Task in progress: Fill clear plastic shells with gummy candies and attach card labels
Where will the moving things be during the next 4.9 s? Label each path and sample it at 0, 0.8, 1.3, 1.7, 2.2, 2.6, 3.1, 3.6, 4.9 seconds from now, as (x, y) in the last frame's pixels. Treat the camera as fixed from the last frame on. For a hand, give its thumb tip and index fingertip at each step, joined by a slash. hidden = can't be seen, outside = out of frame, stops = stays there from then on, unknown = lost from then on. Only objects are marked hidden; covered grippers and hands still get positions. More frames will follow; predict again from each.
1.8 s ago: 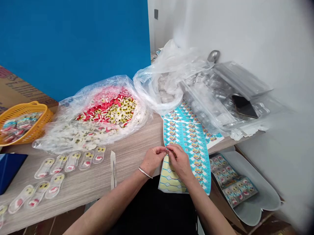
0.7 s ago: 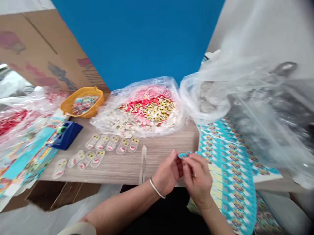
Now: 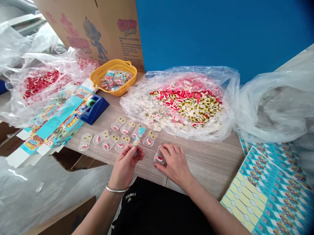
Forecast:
blue and yellow label sheet: (265, 199) (265, 199) (265, 199) (265, 199) (265, 199) (265, 199) (265, 199) (265, 199) (254, 200)
blue printed label strip: (138, 138) (162, 167) (161, 161) (146, 172) (134, 177) (172, 179) (185, 184) (196, 180) hidden
clear shell with gummy face: (160, 155) (160, 161) (161, 160) (148, 172) (136, 177) (175, 182) (190, 188) (201, 179) hidden
left hand: (138, 147)/(138, 149) (157, 165)/(157, 161) (157, 156)/(155, 156) (138, 176)/(132, 183) (139, 177)/(135, 176) (176, 183)/(171, 179) (196, 193)/(189, 184) (190, 174)/(182, 169) (161, 95)/(159, 89)
right hand: (156, 164)/(158, 150) (167, 168)/(167, 167) (168, 162)/(167, 152) (154, 173)/(152, 165) (148, 177)/(150, 160) (182, 182)/(181, 181) (189, 185)/(187, 179) (204, 177)/(197, 176) (279, 197)/(271, 190)

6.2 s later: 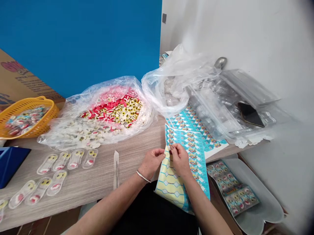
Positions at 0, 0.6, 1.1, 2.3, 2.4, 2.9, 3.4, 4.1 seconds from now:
blue and yellow label sheet: (184, 168) (179, 168) (185, 149) stops
blue printed label strip: (171, 149) (180, 142) (74, 161) (70, 186) (60, 185) (67, 183) (70, 186) (88, 179)
clear shell with gummy face: (90, 159) (90, 159) (90, 159) (88, 175) (90, 177) (85, 181) (72, 179) (88, 178)
left hand: (167, 155)/(169, 155) (170, 157)/(174, 157) (66, 171)/(71, 172) (56, 189)/(58, 194) (50, 190)/(51, 193) (55, 189)/(56, 190) (57, 188)/(62, 190) (81, 179)/(81, 170)
right hand: (172, 146)/(171, 151) (188, 142)/(185, 142) (95, 165)/(92, 159) (97, 180)/(94, 166) (93, 186)/(90, 170) (87, 190)/(85, 173) (90, 166)/(87, 163) (94, 177)/(94, 168)

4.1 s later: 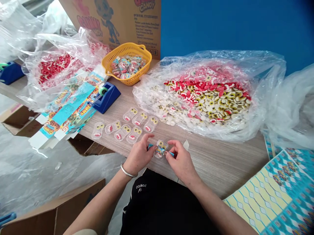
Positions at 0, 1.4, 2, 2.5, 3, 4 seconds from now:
blue printed label strip: (161, 151) (163, 161) (202, 178) (207, 177) (213, 184) hidden
clear shell with gummy face: (160, 149) (164, 159) (205, 179) (212, 175) (215, 184) hidden
left hand: (156, 147)/(154, 137) (162, 159)/(160, 156) (211, 183)/(203, 178) (218, 181)/(204, 176) (210, 180)/(202, 178) (133, 51)/(128, 48)
right hand: (167, 152)/(167, 144) (179, 163)/(177, 166) (208, 185)/(194, 175) (219, 185)/(210, 176) (219, 190)/(210, 182) (241, 176)/(230, 167)

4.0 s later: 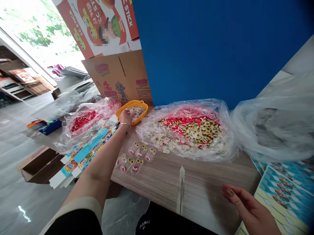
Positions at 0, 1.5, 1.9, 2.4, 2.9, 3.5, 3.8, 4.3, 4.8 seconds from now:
blue and yellow label sheet: (280, 206) (280, 206) (280, 206) (280, 206) (280, 206) (280, 206) (280, 206) (280, 206) outside
clear shell with gummy face: (151, 154) (216, 185) stops
clear shell with gummy face: (142, 151) (142, 151) (142, 151) (146, 151) (193, 170) (198, 171) stops
clear shell with gummy face: (134, 148) (134, 148) (134, 148) (155, 155) (181, 164) (184, 165) stops
clear shell with gummy face: (137, 166) (137, 166) (137, 166) (141, 170) (196, 197) (202, 196) stops
clear shell with gummy face: (121, 160) (121, 160) (121, 160) (121, 160) (121, 160) (121, 160) (122, 159) (161, 165) (172, 167)
left hand: (136, 109)/(134, 108) (227, 199)/(224, 188) (156, 164)/(160, 157) (146, 159)/(148, 149) (200, 186)/(198, 168) (201, 186)/(195, 165) (124, 162)/(124, 154) (162, 171)/(159, 160) (249, 216)/(250, 202)
right hand: (228, 194)/(224, 189) (248, 216)/(239, 212) (237, 211)/(231, 207) (215, 202)/(211, 197) (223, 208)/(217, 203) (234, 213)/(228, 208) unknown

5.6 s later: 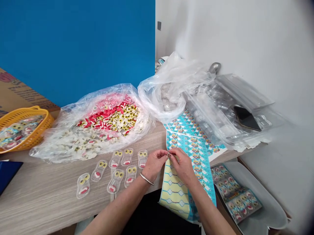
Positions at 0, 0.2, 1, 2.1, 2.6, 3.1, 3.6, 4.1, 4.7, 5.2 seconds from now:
blue and yellow label sheet: (187, 175) (188, 176) (180, 175) (155, 175) stops
blue printed label strip: (174, 155) (174, 155) (171, 154) (135, 167) (128, 183) (129, 179) (134, 187) (133, 193) (115, 211) (124, 193)
clear shell with gummy face: (130, 176) (130, 176) (130, 176) (130, 176) (130, 176) (131, 176) (136, 186) (137, 193) (120, 209) (130, 194)
left hand: (171, 156)/(170, 155) (171, 156)/(171, 155) (168, 156)/(168, 155) (127, 169)/(131, 173) (122, 183)/(125, 175) (124, 177)/(123, 176) (128, 182)/(128, 182) (124, 199)/(119, 196) (115, 207)/(119, 209) (123, 193)/(126, 196)
right hand: (171, 154)/(167, 154) (172, 154)/(168, 153) (171, 150)/(169, 154) (148, 178)/(145, 168) (133, 178)/(133, 178) (135, 175)/(137, 175) (141, 181)/(140, 180) (142, 189)/(142, 184) (126, 203)/(129, 195) (131, 190)/(136, 192)

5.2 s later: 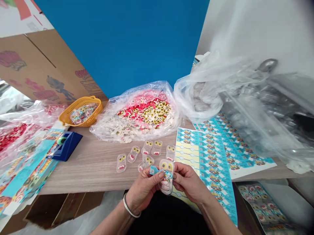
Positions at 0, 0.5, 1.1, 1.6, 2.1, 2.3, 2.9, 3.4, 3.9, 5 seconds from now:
blue and yellow label sheet: (204, 170) (204, 170) (204, 170) (204, 170) (204, 170) (200, 167) (243, 172) (249, 164) (247, 160) (240, 153)
blue printed label strip: (163, 174) (168, 175) (169, 167) (165, 168) hidden hidden hidden hidden hidden hidden
clear shell with gummy face: (166, 177) (170, 177) (174, 167) (167, 168) hidden hidden hidden hidden hidden hidden
left hand: (164, 173)/(165, 177) (170, 174)/(169, 174) (162, 161)/(161, 164) (162, 167)/(165, 167) (84, 101)/(83, 101) (144, 126)/(143, 122) (207, 146)/(202, 140) (204, 150)/(205, 149) (207, 148)/(205, 148) (206, 147)/(202, 146)
right hand: (171, 173)/(172, 178) (170, 173)/(171, 174) (175, 166)/(176, 169) (166, 168)/(166, 167) (192, 161)/(192, 158) (206, 162)/(205, 161) (216, 154)/(211, 149) (205, 148)/(200, 145) (207, 146)/(203, 145) (204, 144)/(201, 146)

